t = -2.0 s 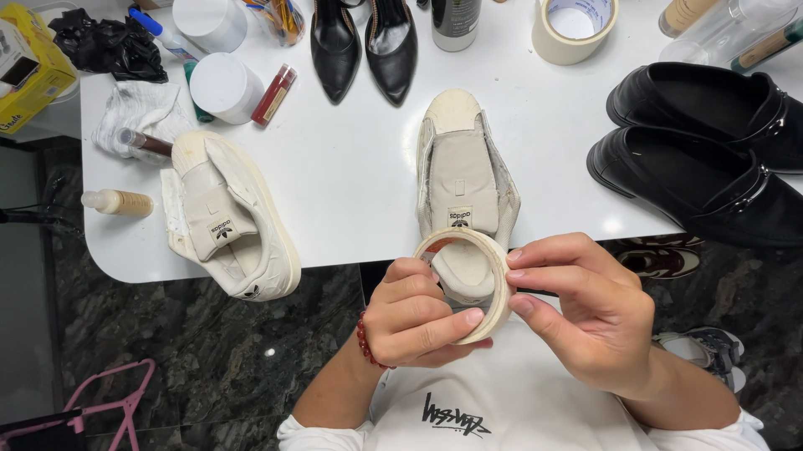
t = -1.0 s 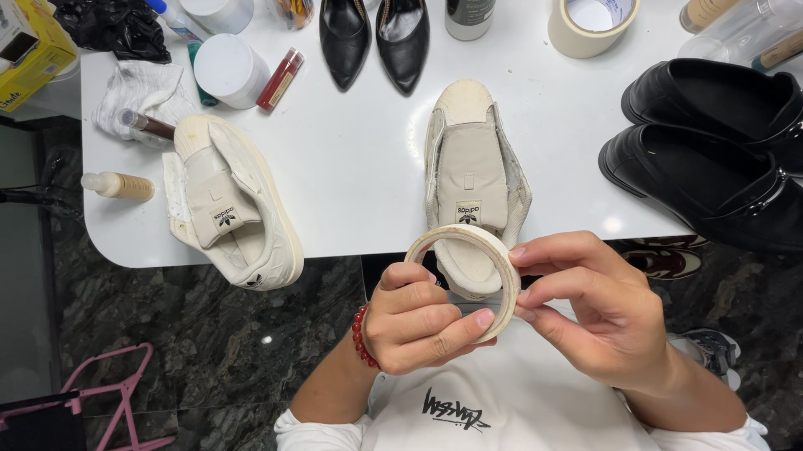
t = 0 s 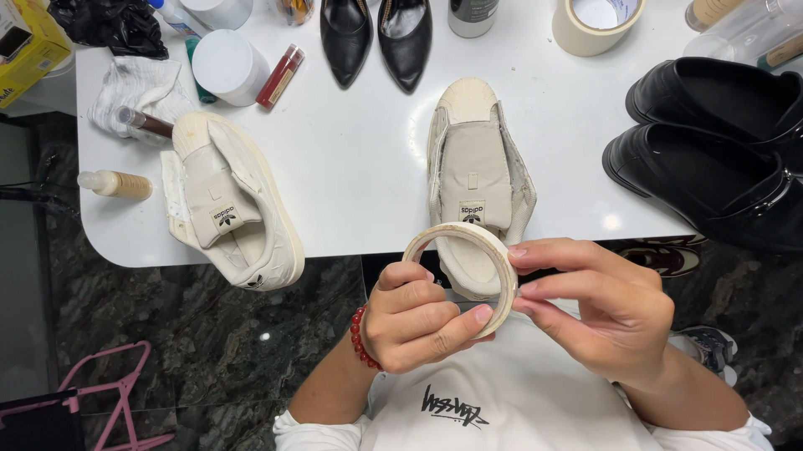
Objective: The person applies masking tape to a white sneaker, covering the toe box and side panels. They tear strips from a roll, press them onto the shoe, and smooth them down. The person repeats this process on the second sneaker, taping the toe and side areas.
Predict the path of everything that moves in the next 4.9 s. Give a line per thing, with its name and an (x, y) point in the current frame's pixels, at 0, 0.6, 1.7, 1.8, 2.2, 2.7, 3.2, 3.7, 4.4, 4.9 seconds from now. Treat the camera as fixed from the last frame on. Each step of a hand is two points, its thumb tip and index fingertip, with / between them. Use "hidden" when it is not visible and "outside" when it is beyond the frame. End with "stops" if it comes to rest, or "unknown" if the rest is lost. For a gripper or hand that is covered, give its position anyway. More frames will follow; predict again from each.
thin roll of masking tape: (459, 281) (461, 272) (446, 275) (441, 275) (441, 280) (393, 259) (392, 265) (401, 252) (407, 282) (410, 302)
strip of white masking tape: hidden hidden hidden hidden hidden (469, 245) (481, 241) (481, 213) (514, 326) (473, 304)
left hand: (497, 326)/(488, 309) (493, 315)/(493, 297) (489, 328)/(471, 288) (485, 326)/(465, 285) (484, 334)/(465, 289) (438, 267)/(415, 222) (439, 267)/(423, 241) (440, 249)/(431, 215) (443, 341)/(451, 334) (451, 318)/(447, 309)
right hand: (515, 305)/(525, 286) (506, 270)/(527, 265) (496, 266)/(514, 249) (503, 259)/(512, 241) (507, 274)/(502, 228) (518, 235)/(521, 202) (540, 224)/(541, 191) (530, 191)/(527, 160) (571, 311)/(579, 291) (477, 343)/(472, 278)

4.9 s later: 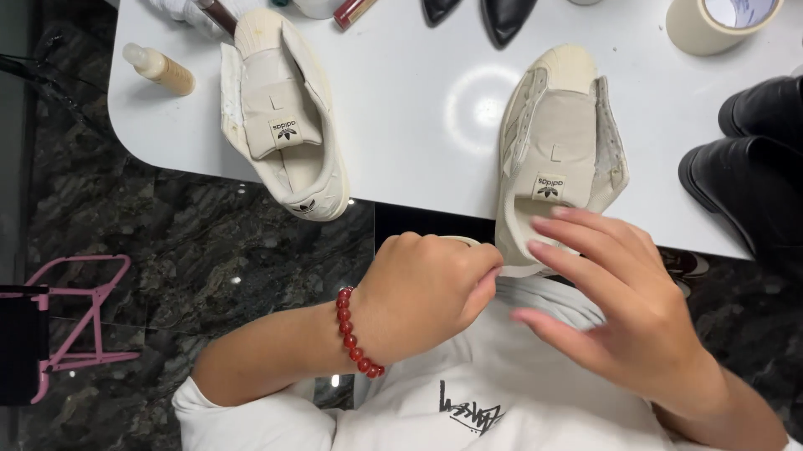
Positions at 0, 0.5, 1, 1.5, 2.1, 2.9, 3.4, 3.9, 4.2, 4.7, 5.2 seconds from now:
thin roll of masking tape: (454, 257) (450, 253) (404, 137) (413, 135) stops
white Adidas sneaker: (555, 160) (555, 160) (555, 160) (555, 160) (564, 202) (591, 162) (574, 174) (567, 162) (549, 164) (554, 171) (571, 161)
strip of white masking tape: (522, 269) (543, 237) (560, 211) (615, 159) (717, 125) (635, 234) (614, 234) (557, 247) (548, 256) (546, 273) (551, 294)
left hand: (494, 280)/(488, 272) (486, 265)/(485, 267) (445, 143)/(450, 113) (515, 130)/(484, 70) (532, 165)/(555, 134) (531, 218)/(553, 209) (533, 213)/(567, 212) (553, 239)/(537, 236) (545, 259)/(525, 254) (528, 269)/(501, 261) (556, 279)/(525, 281)
right hand: (519, 309)/(535, 240) (506, 272)/(509, 266) (570, 209)/(558, 193) (616, 179)/(615, 145) (726, 146)/(711, 106) (633, 258)/(649, 222) (631, 262)/(622, 236) (547, 279)/(555, 237) (552, 285)/(555, 237) (573, 254)/(594, 208) (531, 267)/(557, 259)

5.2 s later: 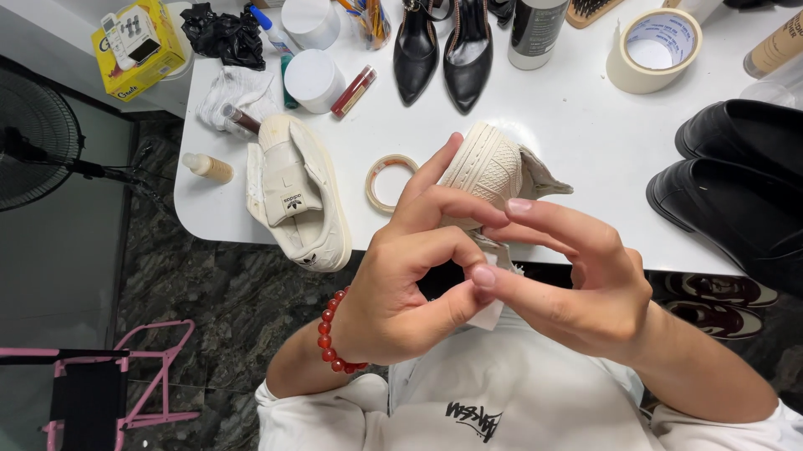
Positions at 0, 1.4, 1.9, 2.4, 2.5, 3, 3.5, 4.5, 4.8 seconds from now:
white Adidas sneaker: (487, 190) (482, 191) (482, 217) (471, 238) (473, 240) (483, 253) (482, 256) (479, 259) (489, 226)
strip of white masking tape: (488, 301) (496, 282) (486, 295) (475, 295) (461, 305) (460, 320) (464, 327) (473, 293) (475, 283)
left hand: (486, 287)/(466, 292) (492, 304)/(479, 280) (471, 329)/(451, 315) (455, 304)/(437, 285) (453, 311)/(431, 296) (450, 318)/(425, 315) (447, 315)/(424, 314) (437, 308)/(423, 308) (452, 273)/(437, 276)
right hand: (481, 282)/(482, 270) (504, 267)/(505, 249) (513, 279)/(510, 262) (506, 288)/(503, 267) (505, 294)/(502, 277) (503, 316)/(501, 294) (489, 321)/(492, 298) (482, 313)/(478, 298) (497, 266)/(494, 251)

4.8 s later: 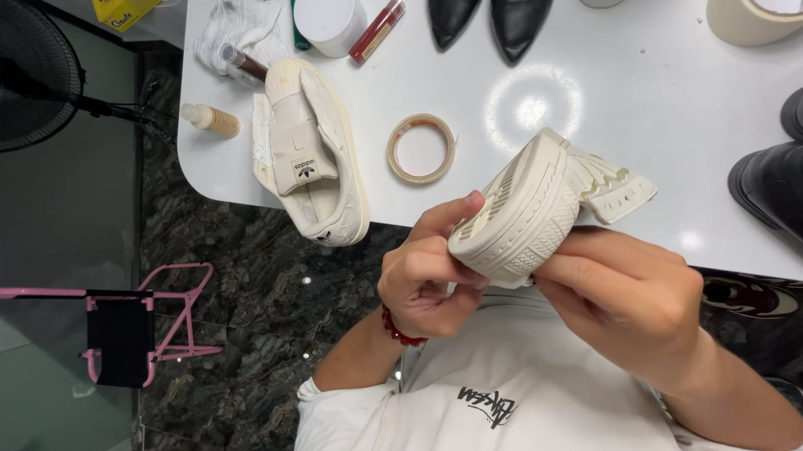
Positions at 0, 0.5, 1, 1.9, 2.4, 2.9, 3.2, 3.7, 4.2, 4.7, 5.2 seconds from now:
white Adidas sneaker: (529, 213) (567, 162) (574, 163) (586, 171) (597, 166) (615, 206) (615, 209) (607, 190) (612, 188) (607, 177) (600, 178)
strip of white masking tape: (508, 283) (520, 209) (526, 212) (558, 221) (589, 205) (579, 270) (571, 276) (585, 236) (587, 216) stops
left hand: (480, 265)/(465, 272) (526, 208)/(513, 188) (535, 207)/(517, 182) (559, 216)/(550, 207) (565, 220)/(559, 188) (572, 262)/(569, 250) (580, 266)/(549, 249) (559, 255)/(548, 248) (557, 242)/(543, 227) (567, 236)/(549, 234) (579, 257)/(572, 257)
right hand: (536, 264)/(537, 251) (571, 218)/(576, 194) (581, 218)/(583, 197) (573, 255)/(578, 225) (599, 221)/(600, 206) (601, 259)/(617, 242) (613, 254)/(627, 246) (620, 227)/(621, 220) (637, 210)/(637, 200) (637, 198)/(640, 190) (636, 193)/(633, 182)

